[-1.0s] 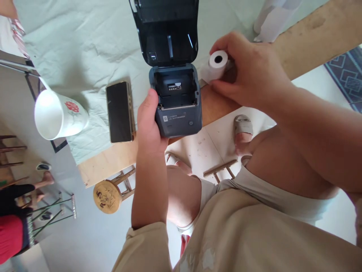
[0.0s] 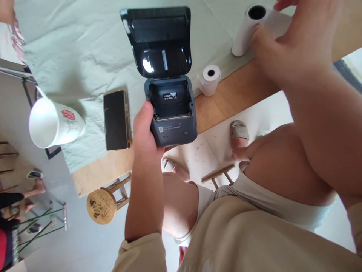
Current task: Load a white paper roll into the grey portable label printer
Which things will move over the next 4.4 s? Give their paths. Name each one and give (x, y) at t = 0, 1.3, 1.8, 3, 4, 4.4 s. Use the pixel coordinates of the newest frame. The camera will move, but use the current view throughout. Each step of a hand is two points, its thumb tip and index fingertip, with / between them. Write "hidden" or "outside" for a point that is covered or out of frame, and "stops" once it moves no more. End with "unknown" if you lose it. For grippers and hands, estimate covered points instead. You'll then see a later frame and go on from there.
grey portable label printer: (171, 102) (166, 108) (167, 116) (169, 110) (162, 113) (163, 110)
thin white paper roll with wide black core: (249, 30) hidden (150, 107) (175, 130) (171, 140) (175, 136)
left hand: (134, 99)/(167, 100) (137, 109)/(153, 105) (134, 111)/(152, 105) (170, 128)/(149, 97) (137, 125)/(144, 95) (127, 110)/(145, 89)

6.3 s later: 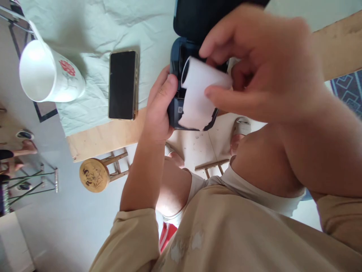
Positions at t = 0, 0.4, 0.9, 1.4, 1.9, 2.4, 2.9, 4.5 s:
grey portable label printer: (189, 60) (191, 71) (191, 71) (189, 68) (190, 69) (184, 75) (187, 77) (187, 68)
white paper roll with narrow core: hidden (241, 56) (241, 56) (230, 55) (272, 15) (194, 52) (193, 56) (191, 82)
thin white paper roll with wide black core: (204, 82) (302, 5) (296, 11) stops
left hand: (163, 67)/(193, 71) (152, 62)/(189, 66) (156, 66)/(182, 66) (156, 63)/(179, 65) (162, 58)/(181, 72) (158, 67)/(176, 69) (162, 67)/(176, 64) (189, 100)/(167, 55)
right hand: (211, 94)/(203, 60) (285, 24)/outside (283, 49)/outside (230, 79)/(221, 24) (244, 53)/outside (193, 67)/(175, 15) (196, 69)/(196, 58) unknown

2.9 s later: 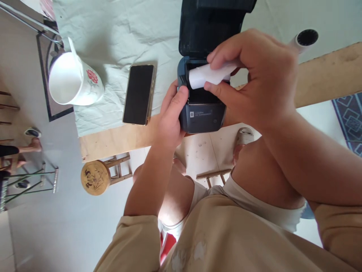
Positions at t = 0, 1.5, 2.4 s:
grey portable label printer: (203, 91) (203, 83) (204, 96)
white paper roll with narrow core: (210, 74) (205, 94) (203, 119)
left hand: (183, 82)/(193, 79) (203, 110)/(186, 72) (179, 83)/(199, 84)

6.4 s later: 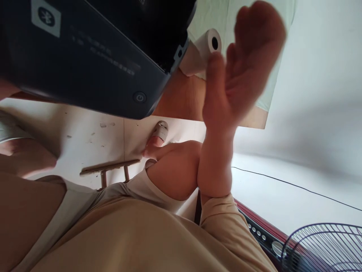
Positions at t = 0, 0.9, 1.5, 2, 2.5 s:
thin white paper roll with wide black core: hidden (230, 71) (258, 69) outside hidden
right hand: (196, 65)/(208, 25) (222, 75)/(233, 56) (275, 64)/(280, 41) unknown

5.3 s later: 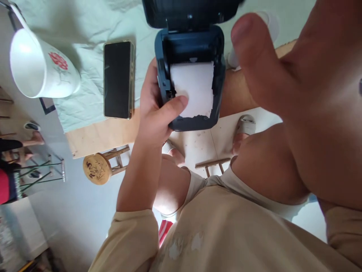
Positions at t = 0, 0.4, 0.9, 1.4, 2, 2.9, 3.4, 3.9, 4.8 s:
grey portable label printer: (190, 68) (186, 75) (185, 85) (187, 77) (182, 81) (192, 69) (199, 69) (187, 65) (187, 65)
white paper roll with narrow core: (255, 34) (255, 34) (255, 34) (255, 34) (255, 34) (255, 34) (255, 34) (255, 34) (259, 27)
thin white paper roll with wide black core: (192, 82) (192, 104) (190, 120) (194, 110) (184, 110) (194, 84) (204, 87) outside outside
left hand: (184, 104)/(176, 60) (184, 105)/(171, 60) (176, 90)/(174, 56) (133, 65)/(174, 47) (142, 61)/(168, 67) (155, 63)/(185, 62) (163, 66)/(187, 72) (149, 60)/(178, 62) (150, 62)/(180, 59)

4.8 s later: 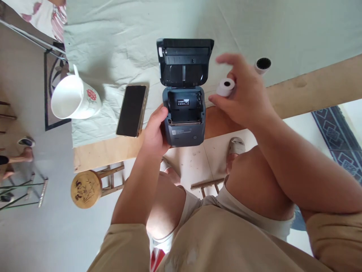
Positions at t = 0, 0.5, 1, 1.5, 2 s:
grey portable label printer: (184, 106) (186, 107) (185, 108) (185, 106) (188, 114)
white paper roll with narrow core: (225, 88) (220, 88) (186, 107) (184, 118) (188, 128)
left hand: (162, 104)/(180, 103) (164, 102)/(180, 105) (168, 105)/(181, 106) (183, 124)/(173, 92) (184, 128)/(175, 94)
right hand: (213, 96)/(218, 62) (219, 103)/(213, 63) (192, 106)/(188, 112) (190, 122)/(192, 124) (236, 68)/(225, 48)

